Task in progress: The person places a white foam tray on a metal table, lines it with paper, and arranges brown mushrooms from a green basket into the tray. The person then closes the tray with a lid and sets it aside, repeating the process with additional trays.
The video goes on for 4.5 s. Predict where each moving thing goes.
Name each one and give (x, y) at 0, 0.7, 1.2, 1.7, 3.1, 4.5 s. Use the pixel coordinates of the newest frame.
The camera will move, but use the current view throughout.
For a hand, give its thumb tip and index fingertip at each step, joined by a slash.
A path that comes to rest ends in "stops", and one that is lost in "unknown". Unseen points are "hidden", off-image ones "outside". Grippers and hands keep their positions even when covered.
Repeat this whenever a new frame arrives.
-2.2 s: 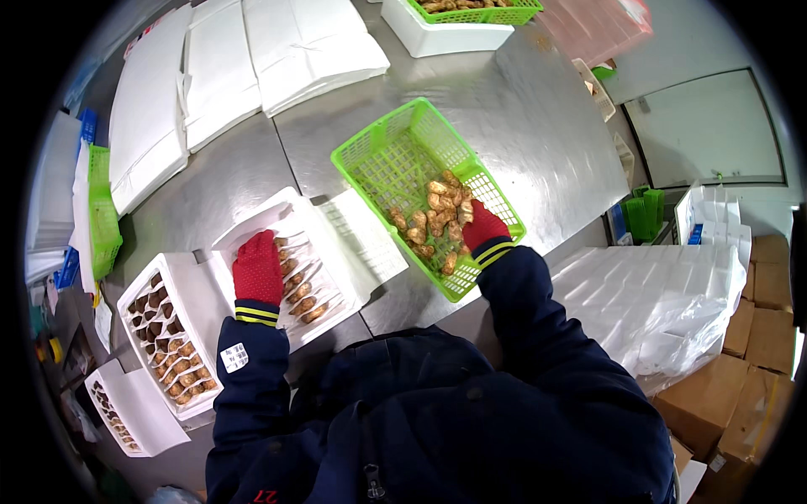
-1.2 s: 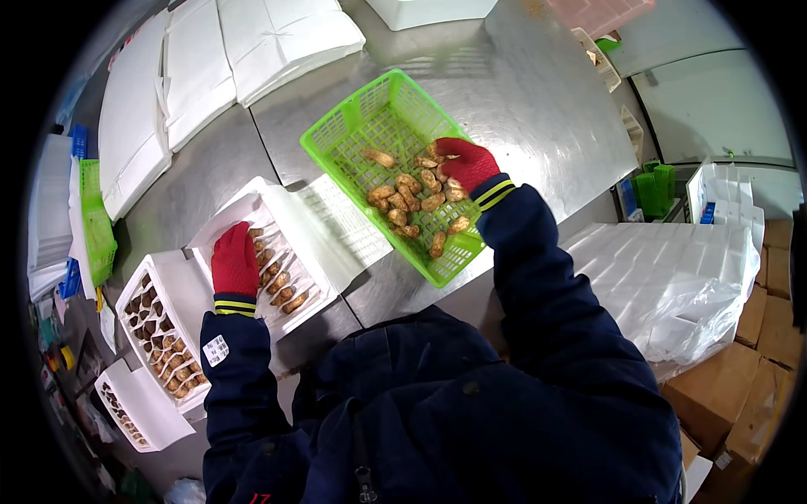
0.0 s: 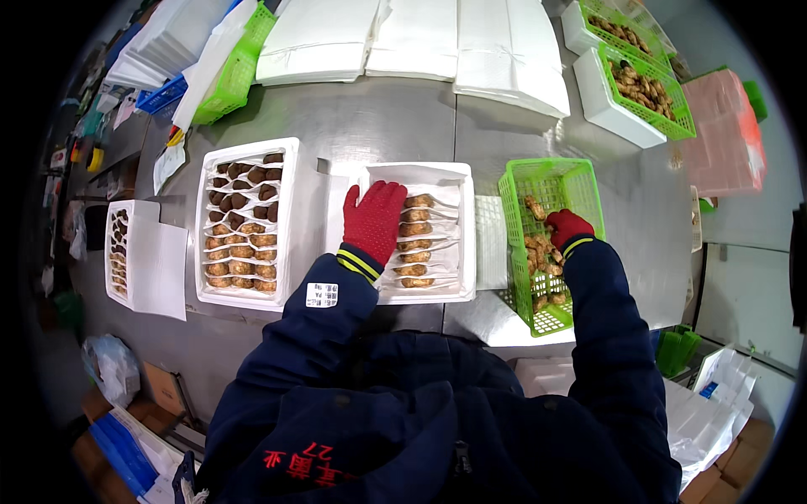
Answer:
light brown mushroom: (550, 226) (407, 189) stops
left hand: (390, 212)/(400, 192) (398, 224)/(405, 208) (377, 192)/(365, 167) (385, 187)/(377, 177) (432, 218)/(435, 187) (381, 223)/(380, 202)
right hand: (552, 229)/(548, 218) (423, 192)/(426, 180) (451, 194)/(458, 169) (437, 179)/(444, 172) (582, 290)/(586, 284) (516, 288)/(519, 262)

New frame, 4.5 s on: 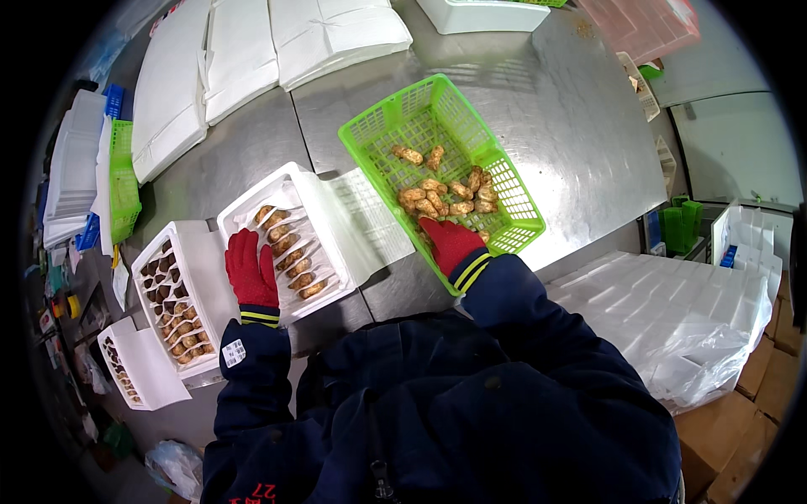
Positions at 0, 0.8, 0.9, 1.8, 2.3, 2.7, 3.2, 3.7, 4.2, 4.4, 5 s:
small brown mushroom: (435, 157) (435, 157) (435, 157) (435, 157) (435, 157) (435, 157) (434, 155) (305, 245) (309, 263) (311, 270) (316, 271)
left hand: (266, 249)/(255, 233) (265, 249)/(256, 234) (265, 249)/(256, 235) (265, 249)/(256, 233) (265, 250)/(256, 234) (266, 248)/(259, 234) (263, 247)/(255, 229) (287, 253)/(281, 242) stops
right hand: (434, 246)/(424, 218) (422, 223)/(407, 196) (423, 221)/(410, 194) (468, 226)/(468, 200) (466, 216)/(463, 193) (463, 201)/(462, 183) (431, 168)/(442, 141) (331, 243)/(314, 223) (338, 267)/(332, 266) (338, 262)/(333, 262) (339, 263)/(340, 261)

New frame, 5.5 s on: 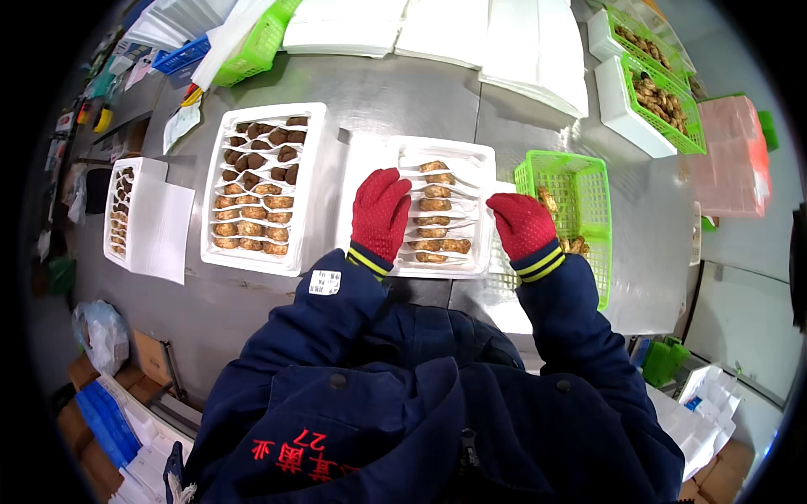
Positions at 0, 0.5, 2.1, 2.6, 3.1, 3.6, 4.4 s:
white paper sheet: hidden (218, 20) (474, 147) (426, 272) (433, 211) (414, 196) (414, 205)
left hand: (405, 202)/(408, 185) (241, 123)/(228, 108) (448, 183)/(435, 144) (424, 249)/(427, 217) (419, 259)/(415, 228) (416, 253)/(423, 208) (412, 206)/(428, 186)
right hand: (495, 216)/(489, 207) (487, 218)/(498, 206) (441, 196)/(454, 180) (440, 236)/(445, 203) (428, 256)/(434, 243) (430, 243)/(443, 224) (404, 251)/(407, 241)

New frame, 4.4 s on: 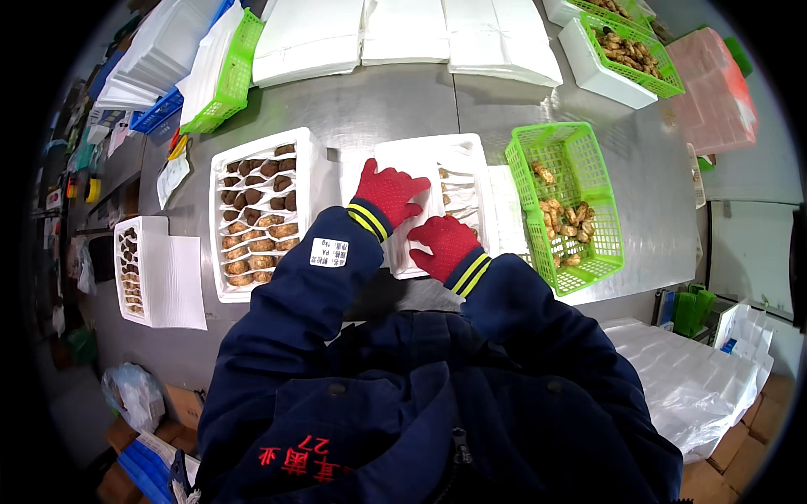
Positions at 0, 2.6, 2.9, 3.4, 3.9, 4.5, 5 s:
white paper sheet: (414, 205) (450, 201) stops
white paper sheet: (211, 66) (217, 61) (229, 62) (225, 61) (210, 60) (227, 58) (224, 60)
left hand: (412, 207)/(423, 184) (184, 69)/(184, 69) (203, 100)/(195, 101) (193, 85)/(187, 90) (183, 53)/(178, 62) (215, 84)/(204, 89) (204, 105)/(206, 96)
right hand: (414, 252)/(415, 242) (522, 205)/(524, 201) (520, 203)/(522, 198) (523, 202)/(525, 201) (518, 200)/(519, 197) stops

